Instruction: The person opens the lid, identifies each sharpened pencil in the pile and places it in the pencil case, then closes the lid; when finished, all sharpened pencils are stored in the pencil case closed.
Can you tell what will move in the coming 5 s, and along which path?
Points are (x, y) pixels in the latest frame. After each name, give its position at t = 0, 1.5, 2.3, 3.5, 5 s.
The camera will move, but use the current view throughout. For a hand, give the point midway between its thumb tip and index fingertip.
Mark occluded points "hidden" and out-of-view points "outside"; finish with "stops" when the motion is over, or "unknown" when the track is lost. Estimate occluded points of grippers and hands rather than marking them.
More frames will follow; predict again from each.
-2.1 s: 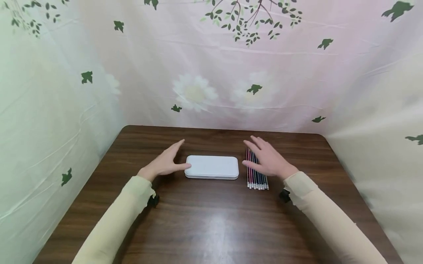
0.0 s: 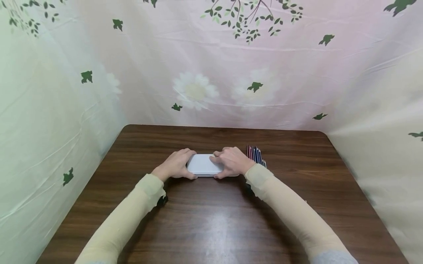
right hand: (215, 169) (223, 161) (241, 139) (241, 155) (271, 169)

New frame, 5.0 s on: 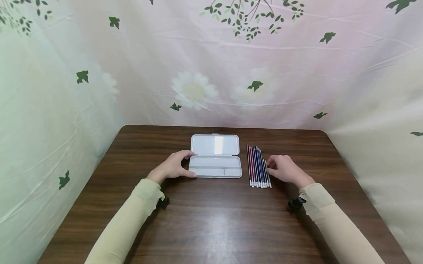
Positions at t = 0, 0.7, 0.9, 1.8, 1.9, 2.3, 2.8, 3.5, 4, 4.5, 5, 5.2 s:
short green pencil: (268, 174) (280, 175) (280, 174) (250, 163) (247, 164) (231, 166) (215, 170) (207, 173) stops
right hand: (272, 169) (282, 173) (283, 173) (249, 162) (245, 163) (233, 166) (219, 170) (211, 173) (232, 163) (265, 162) (270, 167) (271, 168)

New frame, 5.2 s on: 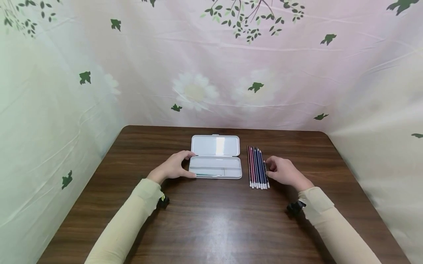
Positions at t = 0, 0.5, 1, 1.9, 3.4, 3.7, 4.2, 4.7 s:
short dark green pencil: (266, 175) (271, 174) (277, 173) (257, 164) (208, 173) stops
right hand: (271, 169) (274, 169) (279, 172) (260, 164) (209, 172) (213, 172) (231, 169) (255, 165)

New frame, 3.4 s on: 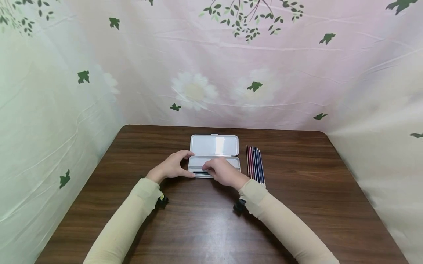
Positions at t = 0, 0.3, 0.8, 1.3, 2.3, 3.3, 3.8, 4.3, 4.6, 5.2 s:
medium-length dark striped pencil: (262, 169) (262, 169) hidden hidden (263, 170) (270, 172) (273, 171) (274, 164) (271, 163) (254, 160)
right hand: (208, 172) (212, 172) (230, 168) (253, 165) (267, 166) (272, 168) (274, 168) (276, 163) (273, 162) (256, 160)

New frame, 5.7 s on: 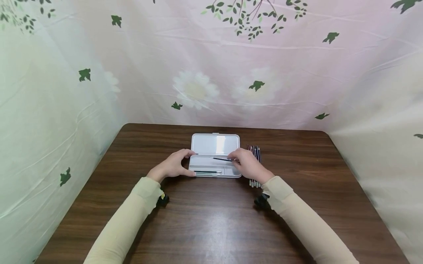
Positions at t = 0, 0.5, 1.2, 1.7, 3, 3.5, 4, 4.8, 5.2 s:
medium-length dark striped pencil: (231, 161) (217, 162) (211, 164) stops
long dark blue pencil: (261, 168) (261, 168) (261, 168) (261, 168) (261, 168) (268, 167) (268, 167) (269, 163) (262, 160)
right hand: (234, 160) (220, 162) (224, 164) (240, 164) (265, 167) (271, 166) (272, 166) (273, 164) (266, 162)

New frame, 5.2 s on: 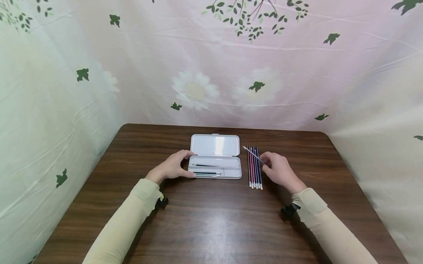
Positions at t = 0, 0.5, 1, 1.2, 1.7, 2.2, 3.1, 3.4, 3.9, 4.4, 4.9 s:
long dark blue pencil: (262, 161) (246, 161) (226, 162) (220, 161) (215, 161) stops
right hand: (266, 163) (251, 163) (232, 162) (226, 162) (220, 161) (226, 161) (261, 162) stops

